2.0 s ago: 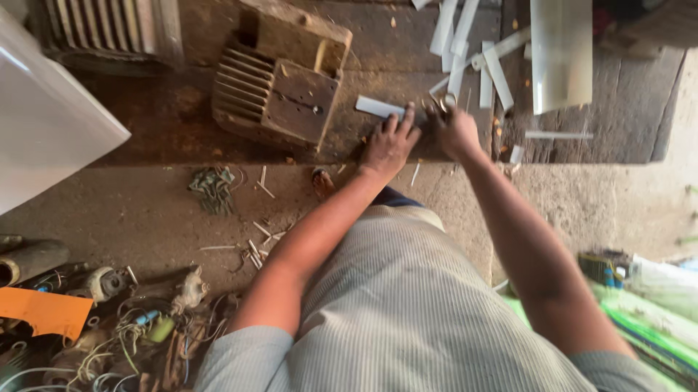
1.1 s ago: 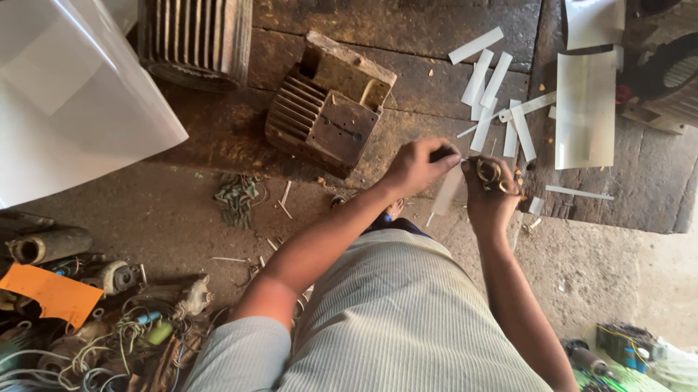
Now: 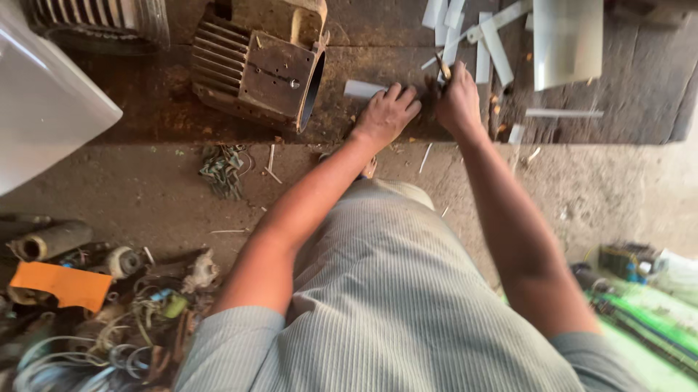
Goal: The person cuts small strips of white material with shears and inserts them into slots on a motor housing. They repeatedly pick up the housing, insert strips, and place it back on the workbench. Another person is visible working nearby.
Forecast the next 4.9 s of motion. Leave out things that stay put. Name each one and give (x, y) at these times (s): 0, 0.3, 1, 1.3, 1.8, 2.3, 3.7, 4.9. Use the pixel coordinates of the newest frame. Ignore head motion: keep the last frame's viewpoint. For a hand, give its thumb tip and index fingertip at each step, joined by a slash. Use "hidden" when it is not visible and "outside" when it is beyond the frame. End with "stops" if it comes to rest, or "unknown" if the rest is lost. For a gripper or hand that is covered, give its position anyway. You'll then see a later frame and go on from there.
brass-handled shears: (448, 85) (429, 108) stops
white insulation strip: (441, 33) (441, 33) (441, 33) (441, 33) (441, 33) (441, 33) (342, 96) (316, 166)
left hand: (406, 112)/(415, 104) (369, 100)/(370, 91) (266, 194)/(258, 190) (267, 197)/(256, 194) (236, 174)/(227, 173) (192, 131)/(178, 124) (263, 166)/(257, 160) (368, 128)/(362, 109)
right hand: (434, 81)/(449, 70) (391, 118)/(402, 91) (289, 130)/(291, 122) (294, 128)/(294, 117) (294, 132)/(298, 122) (297, 132)/(301, 120) (372, 168)/(375, 140) (376, 123)/(378, 114)

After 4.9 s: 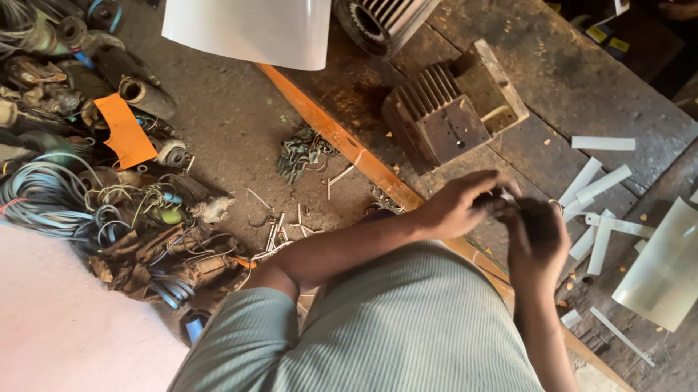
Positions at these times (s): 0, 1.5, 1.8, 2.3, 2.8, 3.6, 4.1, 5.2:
brass-handled shears: (550, 234) (550, 234) (550, 234) (550, 234) (550, 234) (525, 274) (522, 268) (519, 268)
white insulation strip: (506, 197) (493, 220) (491, 214) (517, 221) (550, 231) (499, 209) (528, 213) (498, 204)
left hand: (506, 209)/(515, 193) (488, 229)/(497, 217) (491, 226)/(498, 217) (513, 235)/(519, 222) (531, 229)/(544, 229) (478, 249)/(493, 245) (511, 245)/(511, 249) (481, 241)/(489, 236)
right hand: (511, 211)/(519, 206) (503, 239)/(509, 239) (495, 231)/(502, 230) (519, 243)/(525, 240) (531, 244)/(544, 251) (505, 258)/(512, 250) (522, 240)/(506, 246) (511, 248)/(518, 243)

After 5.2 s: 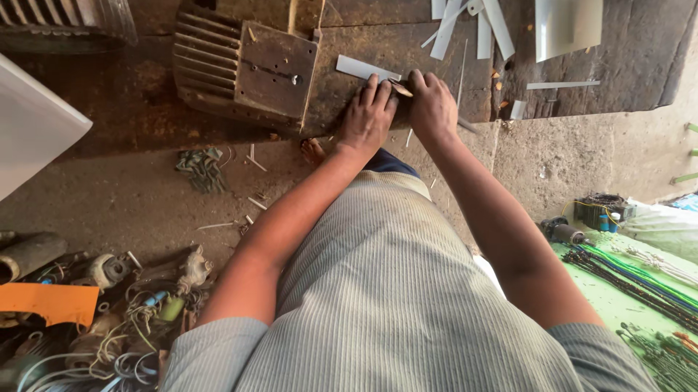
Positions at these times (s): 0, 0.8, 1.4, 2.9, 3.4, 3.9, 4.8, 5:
brass-handled shears: (433, 106) (428, 67) (438, 71) stops
white insulation strip: (368, 71) (361, 66) (328, 124) (290, 115) hidden hidden hidden hidden
white insulation strip: (438, 9) (438, 9) (438, 9) (438, 9) (438, 9) (438, 9) outside (345, 71)
left hand: (387, 109)/(389, 97) (390, 100)/(396, 90) (323, 121)/(320, 114) (220, 168)/(216, 170) (138, 90)/(130, 76) (145, 95)/(133, 83) (148, 85)/(134, 76) (176, 132)/(159, 121)
right hand: (415, 90)/(416, 80) (417, 69)/(418, 54) (341, 140)/(335, 116) (288, 121)/(291, 106) (288, 117)/(293, 106) (284, 114)/(287, 93) (363, 48)/(372, 21) (352, 137)/(346, 101)

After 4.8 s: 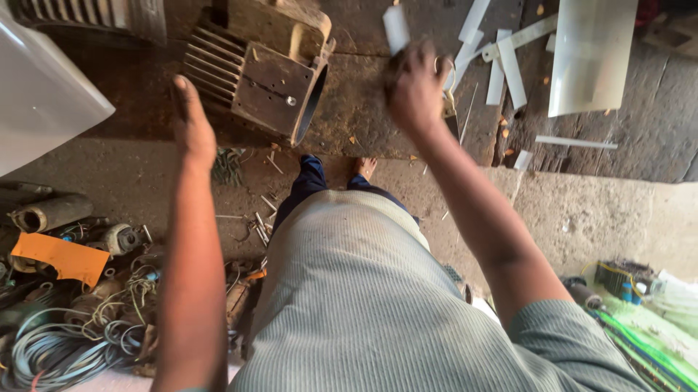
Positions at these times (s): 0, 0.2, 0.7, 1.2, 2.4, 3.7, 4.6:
brass-handled shears: (449, 107) (449, 107) (449, 107) (449, 107) (449, 107) (449, 107) (462, 95)
white insulation strip: (396, 29) (357, 97) (374, 185) (387, 193) (335, 191) (348, 186) (379, 93)
left hand: (181, 82)/(174, 72) (193, 129)/(181, 116) (368, 154)/(365, 140) (378, 156)/(379, 144) (379, 178)/(376, 146) (388, 155)/(394, 141) (419, 114)/(416, 114)
right hand: (388, 75)/(401, 51) (364, 157)/(363, 122) (383, 152)/(383, 139) (394, 165)/(397, 157) (388, 169)/(391, 158) (399, 158)/(403, 152) (452, 101)/(470, 83)

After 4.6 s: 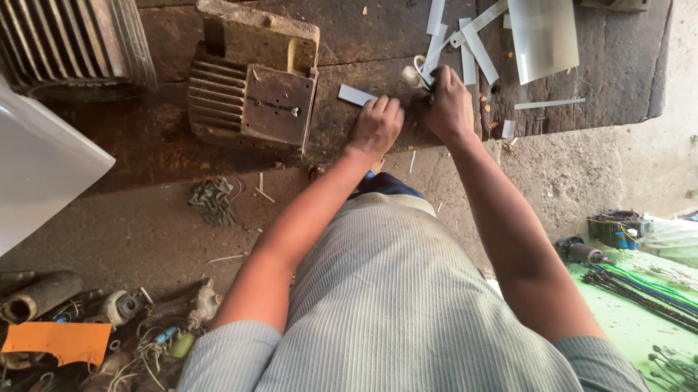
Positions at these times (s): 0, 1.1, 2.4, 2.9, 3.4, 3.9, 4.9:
brass-handled shears: (431, 87) (433, 99) (427, 133) (430, 127) (432, 98) stops
white insulation strip: (360, 97) (362, 98) (365, 111) (364, 110) (388, 114) (321, 156) (288, 147)
left hand: (395, 114)/(393, 114) (394, 122)/(402, 115) (384, 147)/(390, 132) (389, 141)/(392, 129) (370, 109)/(372, 100) (299, 168)/(294, 161) (174, 156)/(172, 159)
right hand: (423, 95)/(435, 75) (413, 93)/(420, 93) (410, 126)/(413, 113) (409, 124)/(414, 113) (389, 123)/(399, 96) (316, 163)/(313, 142) (293, 147)/(292, 142)

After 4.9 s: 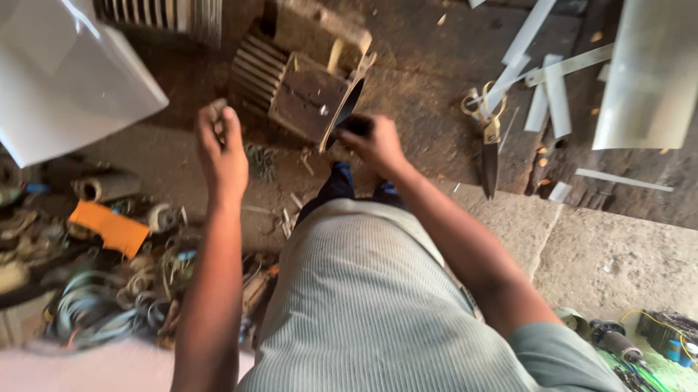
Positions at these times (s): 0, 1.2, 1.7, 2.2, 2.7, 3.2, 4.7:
white insulation strip: (529, 30) (529, 30) (529, 30) (469, 45) (401, 160) (461, 307) outside
left hand: (228, 112)/(228, 113) (236, 79)/(238, 73) (234, 78)/(239, 72) (230, 73)/(231, 66) (295, 110)/(280, 98) (411, 157)/(415, 145) (412, 171)/(414, 164)
right hand: (340, 135)/(341, 130) (341, 133)/(344, 113) (366, 136)/(373, 121) (424, 94)/(436, 89) (414, 164)/(409, 152) (427, 169)/(428, 156) (424, 188)/(435, 176)

